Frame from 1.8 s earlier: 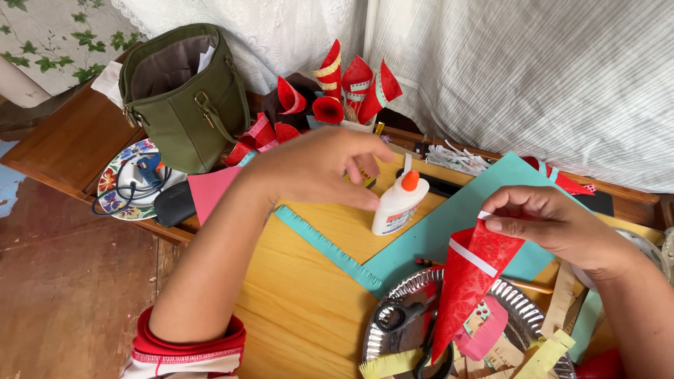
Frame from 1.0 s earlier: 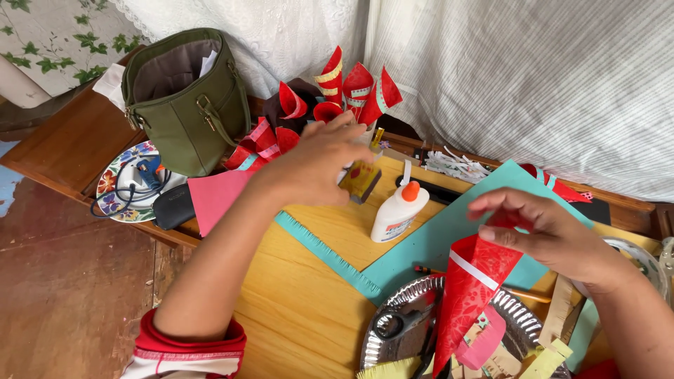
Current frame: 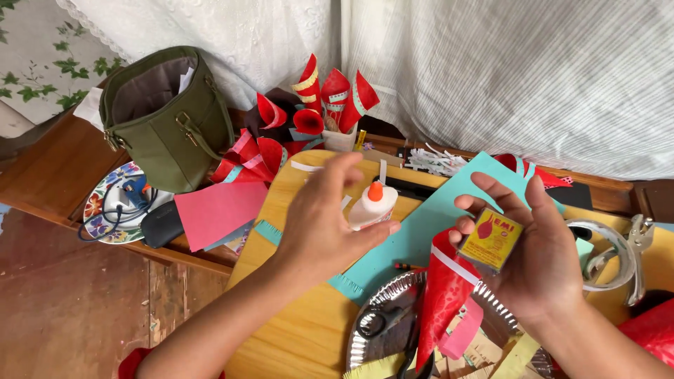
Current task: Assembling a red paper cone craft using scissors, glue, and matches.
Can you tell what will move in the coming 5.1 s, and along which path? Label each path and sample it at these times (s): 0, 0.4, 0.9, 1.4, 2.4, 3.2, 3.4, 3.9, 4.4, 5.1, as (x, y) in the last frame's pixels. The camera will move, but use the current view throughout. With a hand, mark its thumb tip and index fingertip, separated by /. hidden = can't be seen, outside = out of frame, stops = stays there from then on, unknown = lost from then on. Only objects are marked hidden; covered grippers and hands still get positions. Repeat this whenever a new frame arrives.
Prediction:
yellow matchbox: (491, 239) (482, 256) (482, 255) (476, 254) (464, 263) (455, 243) (445, 239) (420, 247) (421, 241) (400, 259)
white glue bottle with orange cap: (372, 207) (339, 169) (345, 160) (349, 164) stops
left hand: (392, 224)/(358, 161) (356, 179)/(340, 158) (354, 171)/(349, 141) (360, 171)/(343, 104) (453, 293)/(455, 276) (434, 247)/(441, 261) (445, 262)/(438, 260) (413, 247)/(415, 246) (414, 236)/(411, 240) (423, 239)/(423, 219)
right hand: (530, 176)/(477, 181) (500, 219)/(464, 188) (500, 192)/(455, 190) (501, 188)/(451, 191) (494, 218)/(433, 216) (488, 230)/(428, 222) (476, 229)/(418, 221) (423, 271)/(404, 224) (408, 275)/(412, 210) (406, 283)/(392, 249)

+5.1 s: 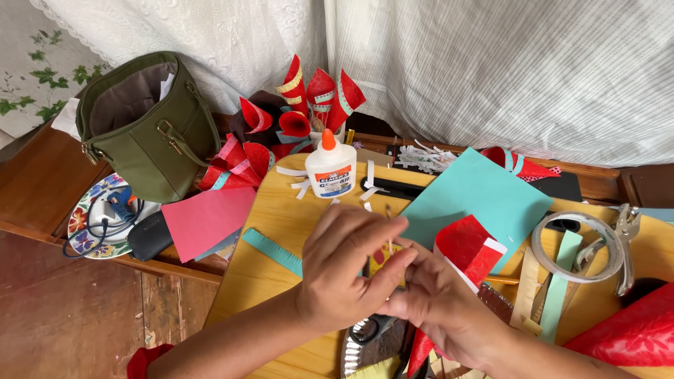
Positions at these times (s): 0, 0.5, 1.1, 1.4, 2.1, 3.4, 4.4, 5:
red paper cone with white strips: (459, 263) (459, 263) (459, 263) (459, 263) (459, 263) (413, 281) (398, 285) (398, 284)
yellow matchbox: (385, 263) (403, 230) (406, 228) (486, 189) (506, 229) stops
wooden matchstick: (389, 226) (389, 224) (356, 195) (373, 213) (372, 211) (385, 227) (394, 234) (394, 234)
left hand: (404, 245)/(402, 224) (374, 231)/(374, 213) (338, 203)/(347, 190) (351, 208)/(360, 206) (351, 207)/(349, 211) (362, 220)/(362, 224) (370, 226)/(369, 229) (371, 226)/(369, 230)
right hand: (392, 288)/(378, 252) (426, 236)/(403, 217) (442, 238)/(416, 212) (501, 218)/(496, 162) (529, 279)/(519, 264) (445, 249)/(430, 235) (436, 252)/(424, 245) (434, 251)/(424, 244)

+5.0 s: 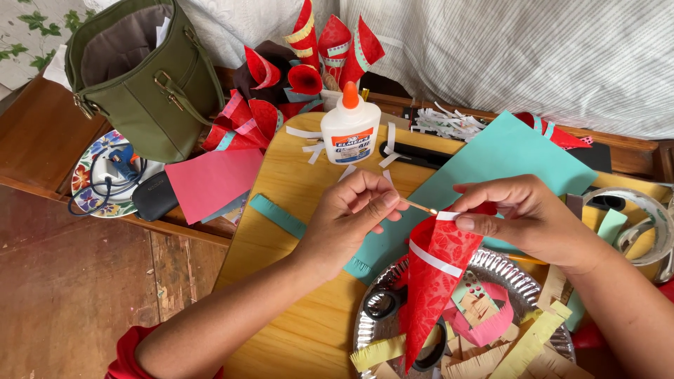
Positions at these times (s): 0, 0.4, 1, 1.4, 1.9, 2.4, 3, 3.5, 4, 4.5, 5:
red paper cone with white strips: (436, 270) (437, 268) (437, 266) (440, 263) (441, 262) (441, 261) (445, 267) (453, 244) (460, 211) (562, 159) (526, 186)
wooden matchstick: (420, 206) (421, 210) (420, 214) (419, 216) (420, 221) (420, 222) (412, 203) (413, 200) (414, 174) (624, 61) (564, 135)
left hand: (394, 197)/(391, 201) (396, 200)/(393, 203) (397, 204)/(394, 208) (398, 207)/(396, 209) (400, 209)/(398, 212) (400, 210)/(399, 213) (383, 193)/(381, 193) (387, 208)/(392, 191) (389, 185)/(390, 178) (543, 95)/(532, 79) (524, 137)/(522, 126)
right hand: (462, 226)/(451, 218) (465, 225)/(454, 215) (468, 222)/(457, 212) (470, 219)/(460, 209) (473, 216)/(464, 203) (474, 215)/(465, 203) (471, 223)/(456, 216) (506, 214)/(472, 214) (480, 202)/(489, 167) (596, 129)/(615, 131) (544, 150)/(552, 140)

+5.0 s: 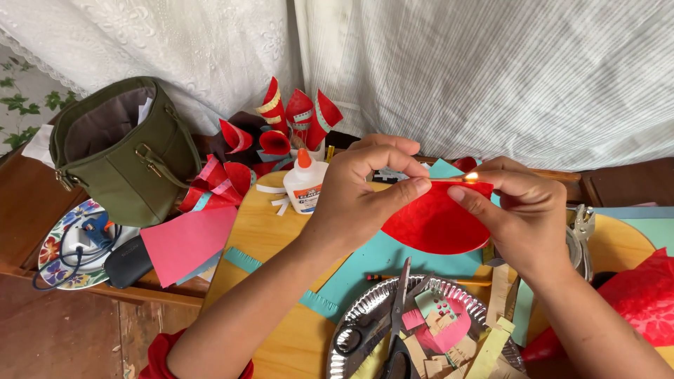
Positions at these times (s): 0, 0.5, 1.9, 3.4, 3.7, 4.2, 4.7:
red paper cone with white strips: (440, 219) (436, 220) (451, 198) (455, 204) (468, 196) (497, 175) (497, 177)
wooden matchstick: (452, 179) (460, 187) (420, 157) (429, 170) (427, 171) (428, 171) (436, 172)
left hand: (426, 182)/(424, 175) (434, 187)/(433, 179) (396, 162)/(396, 155) (407, 172)/(409, 169) (406, 173)/(406, 169) (405, 174)/(407, 169) (413, 175)/(413, 169)
right hand: (453, 190)/(456, 182) (447, 189)/(451, 183) (478, 172)/(492, 172) (460, 181)/(465, 170) (475, 173)/(482, 166) (512, 153)/(520, 147) (502, 158)/(505, 157)

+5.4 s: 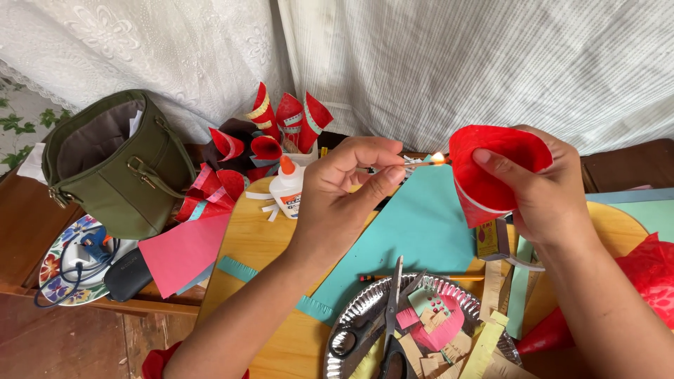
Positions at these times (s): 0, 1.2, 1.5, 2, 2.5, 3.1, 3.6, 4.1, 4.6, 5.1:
red paper cone with white strips: (493, 172) (452, 167) (439, 157) (466, 140) (483, 148) (489, 144) (496, 141) (454, 154) (431, 186) (448, 201)
wooden matchstick: (425, 163) (410, 158) (412, 154) (401, 149) (410, 157) (417, 165) (426, 178) (398, 146) (406, 152) (398, 140)
left hand: (399, 172)/(400, 165) (395, 164)/(399, 155) (392, 162)/(399, 146) (382, 159)/(383, 147) (388, 166)/(389, 158) (396, 172)/(398, 166) (406, 182)/(406, 177) (378, 157)/(378, 151) (378, 157)/(380, 151) (372, 158)/(371, 152)
right hand: (479, 155)/(492, 154) (427, 190)/(433, 161) (432, 204)/(440, 129) (430, 208)/(444, 163) (428, 222)/(437, 185) (429, 215)/(440, 186) (437, 203)/(451, 174) (441, 226)/(429, 191) (451, 233)/(423, 227) (470, 250)/(430, 241)

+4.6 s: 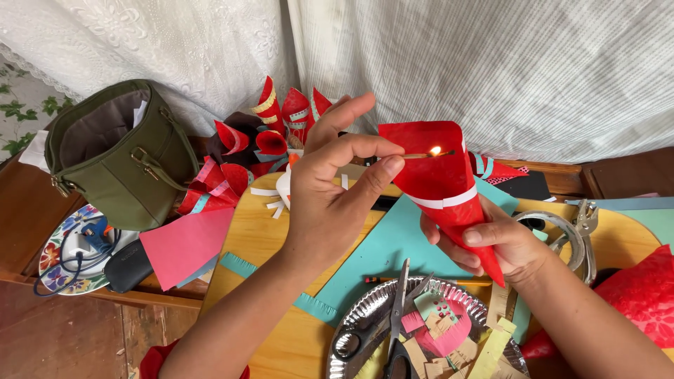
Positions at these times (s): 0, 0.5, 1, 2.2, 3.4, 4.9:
red paper cone with white strips: (444, 189) (463, 206) (489, 150) (470, 152) (469, 153) (481, 149)
wooden matchstick: (424, 155) (420, 142) (432, 163) (442, 171) (450, 193) (473, 226)
left hand: (395, 158)/(398, 153) (391, 160)/(390, 153) (410, 174)/(408, 176) (418, 181)/(417, 179) (432, 199)/(432, 198) (454, 232)/(450, 228)
right hand: (465, 239)/(434, 231) (485, 258)/(442, 246) (463, 231)/(449, 201) (493, 164)/(448, 167) (472, 180)/(466, 189) (484, 171)/(475, 186)

